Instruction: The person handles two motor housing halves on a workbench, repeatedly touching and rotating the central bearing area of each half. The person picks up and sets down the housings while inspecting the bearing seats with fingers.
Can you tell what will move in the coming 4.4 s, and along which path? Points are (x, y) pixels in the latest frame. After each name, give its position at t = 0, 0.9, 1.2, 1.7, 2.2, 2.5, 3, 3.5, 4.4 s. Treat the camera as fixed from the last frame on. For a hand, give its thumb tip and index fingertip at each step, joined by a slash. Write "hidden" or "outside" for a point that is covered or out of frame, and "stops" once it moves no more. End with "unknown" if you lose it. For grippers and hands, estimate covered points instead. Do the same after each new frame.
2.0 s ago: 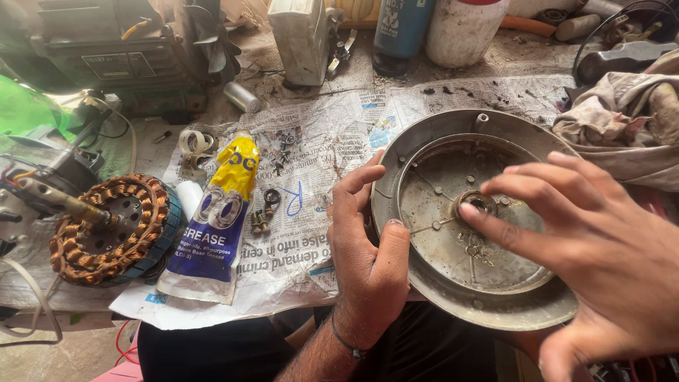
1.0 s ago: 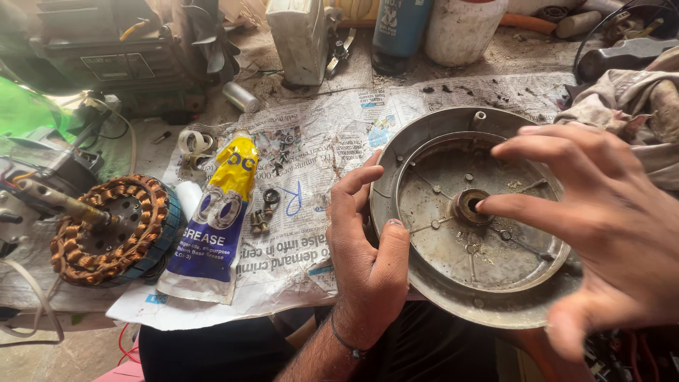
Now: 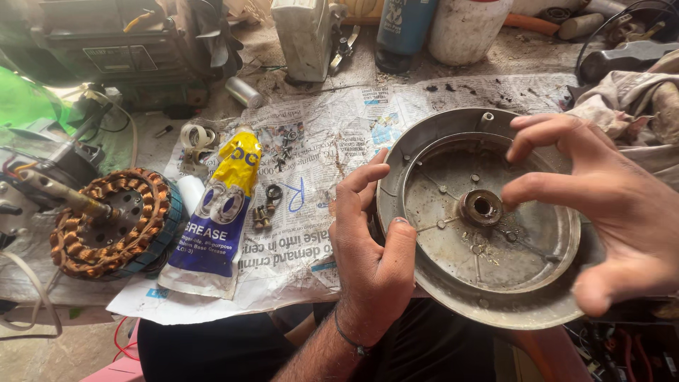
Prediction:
grey metal motor housing cover: (492, 216) (490, 214) (498, 214) (495, 214) (497, 214) (495, 215) (499, 214) (511, 213) (485, 216)
left hand: (398, 227)/(382, 165) (399, 227)/(385, 162) (401, 226)/(389, 162) (399, 227)/(385, 163) (403, 227)/(389, 165) (401, 228)/(387, 165) (401, 228)/(386, 166) (409, 227)/(400, 163) (395, 233)/(383, 166)
right hand: (570, 314)/(502, 204) (589, 377)/(495, 221) (590, 363)/(511, 212) outside/(526, 214) outside/(517, 196) outside/(520, 196) (675, 270)/(601, 161) outside/(580, 202) (575, 104)/(467, 187)

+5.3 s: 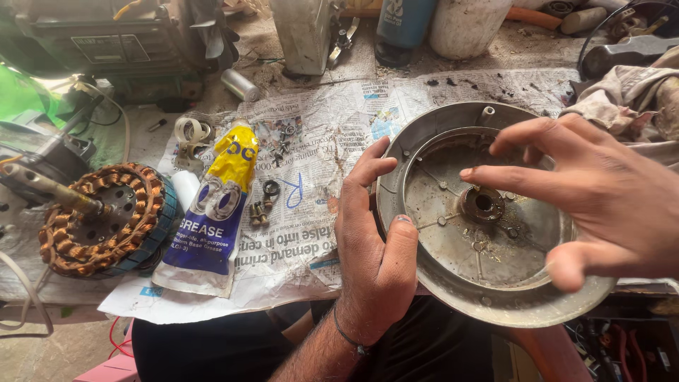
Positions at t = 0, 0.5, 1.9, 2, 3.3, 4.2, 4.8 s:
right hand: (567, 281)/(493, 180) (604, 300)/(510, 183) (604, 379)/(520, 212) (610, 375)/(521, 211) (626, 363)/(524, 212) (636, 354)/(530, 209) (632, 370)/(521, 205)

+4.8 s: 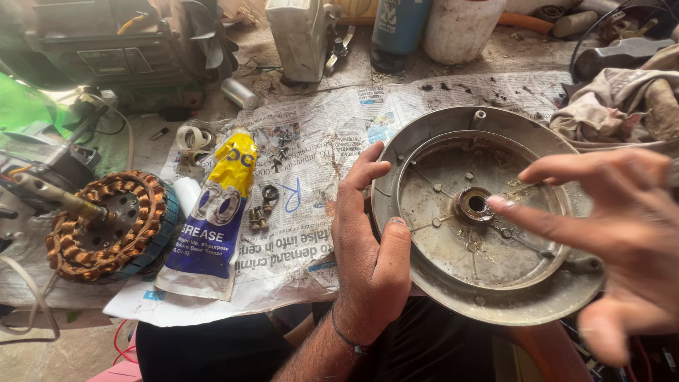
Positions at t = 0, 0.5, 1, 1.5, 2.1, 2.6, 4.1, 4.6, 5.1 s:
grey metal motor housing cover: (487, 214) (492, 216) (493, 216) (491, 217) (491, 218) (492, 220) (494, 225) stops
right hand: (608, 362)/(506, 206) (621, 357)/(523, 208) (614, 346)/(517, 204) (606, 349)/(516, 207) (579, 332)/(500, 200) (634, 337)/(508, 207) (609, 356)/(508, 218) (656, 360)/(517, 231) (652, 369)/(508, 232)

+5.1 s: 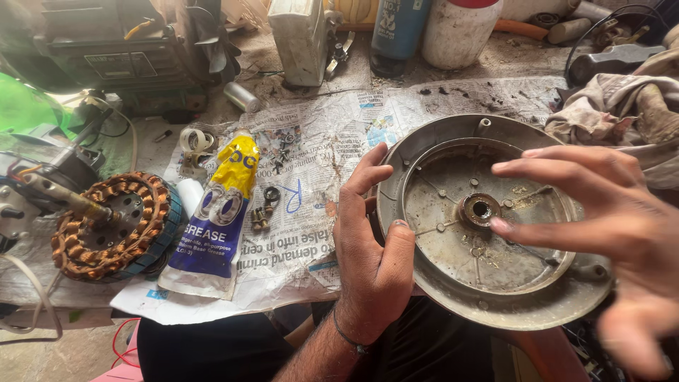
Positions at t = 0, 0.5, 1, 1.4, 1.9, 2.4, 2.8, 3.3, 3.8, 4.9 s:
grey metal motor housing cover: (492, 221) (499, 221) (496, 219) (496, 221) (498, 222) (519, 223) (534, 224) (538, 226) (539, 229) (382, 114)
dirty beige rag: (620, 119) (620, 119) (620, 119) (620, 119) (620, 119) (662, 119) outside outside outside outside
left hand: (396, 234)/(385, 168) (403, 233)/(393, 166) (400, 234)/(391, 165) (401, 234)/(391, 166) (397, 236)/(385, 167) (409, 234)/(397, 166) (420, 234)/(407, 168) (426, 232)/(407, 164) (422, 211)/(406, 171) (341, 170)/(293, 148)
right hand: (638, 356)/(504, 229) (587, 335)/(489, 222) (582, 327)/(488, 218) (585, 350)/(500, 220) (547, 230)/(517, 166) (629, 168)/(659, 112) (670, 171)/(659, 156) outside (676, 129)/(668, 127) (662, 145)/(671, 128)

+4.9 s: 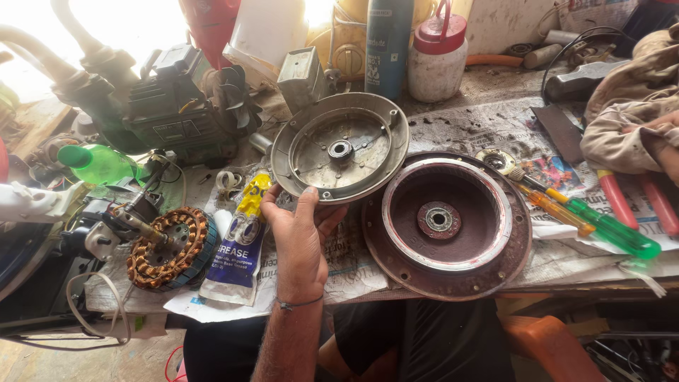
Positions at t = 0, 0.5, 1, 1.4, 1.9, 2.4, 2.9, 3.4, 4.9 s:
grey metal motor housing cover: (339, 150) (338, 160) (349, 161) stops
maroon motor housing half: (446, 225) (446, 225) (446, 225) (457, 229) (494, 224) (474, 162) (432, 171) (430, 190) (464, 244)
dirty beige rag: (639, 119) outside outside stops
left hand: (311, 190)/(283, 179) (332, 208)/(275, 177) (392, 234)/(348, 211) (425, 237)/(384, 215) (460, 219)/(433, 189) (453, 189)/(446, 161) (473, 146)/(433, 99) (409, 184)/(383, 134) (410, 216)/(424, 208)
right hand: (610, 149)/(620, 134) (627, 141)/(666, 106) (503, 212)/(536, 166) (511, 206)/(513, 172) (561, 217)/(577, 168) (524, 175)/(555, 134) (472, 199)/(513, 141) (584, 169)/(569, 136) (515, 156)/(499, 140)

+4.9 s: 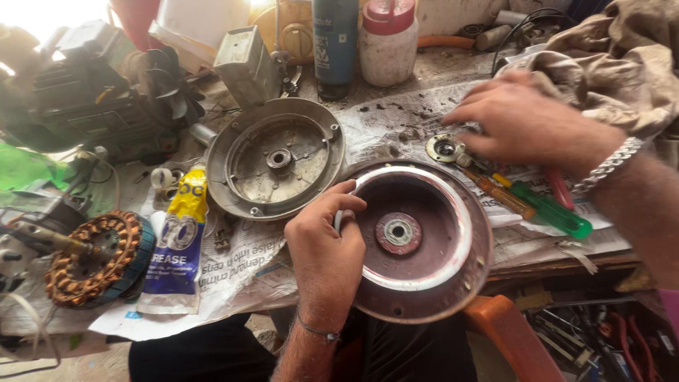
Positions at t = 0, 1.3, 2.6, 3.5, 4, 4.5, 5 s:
maroon motor housing half: (407, 240) (350, 217) (358, 208) (365, 213) (363, 214) (357, 217) (351, 219)
small round bearing retainer plate: (445, 147) (369, 210) (373, 214) (367, 218) stops
left hand: (348, 214)/(362, 204) (353, 281)/(321, 164) (357, 270)/(326, 164) (363, 279)/(331, 162) (361, 280)/(329, 162) (356, 283)/(326, 164) (353, 283)/(318, 168)
right hand: (459, 143)/(444, 127) (376, 234)/(359, 188) (382, 238)/(371, 201) (430, 142)/(431, 134) (415, 136)/(422, 129) (367, 228)/(355, 217) (372, 240)/(359, 230)

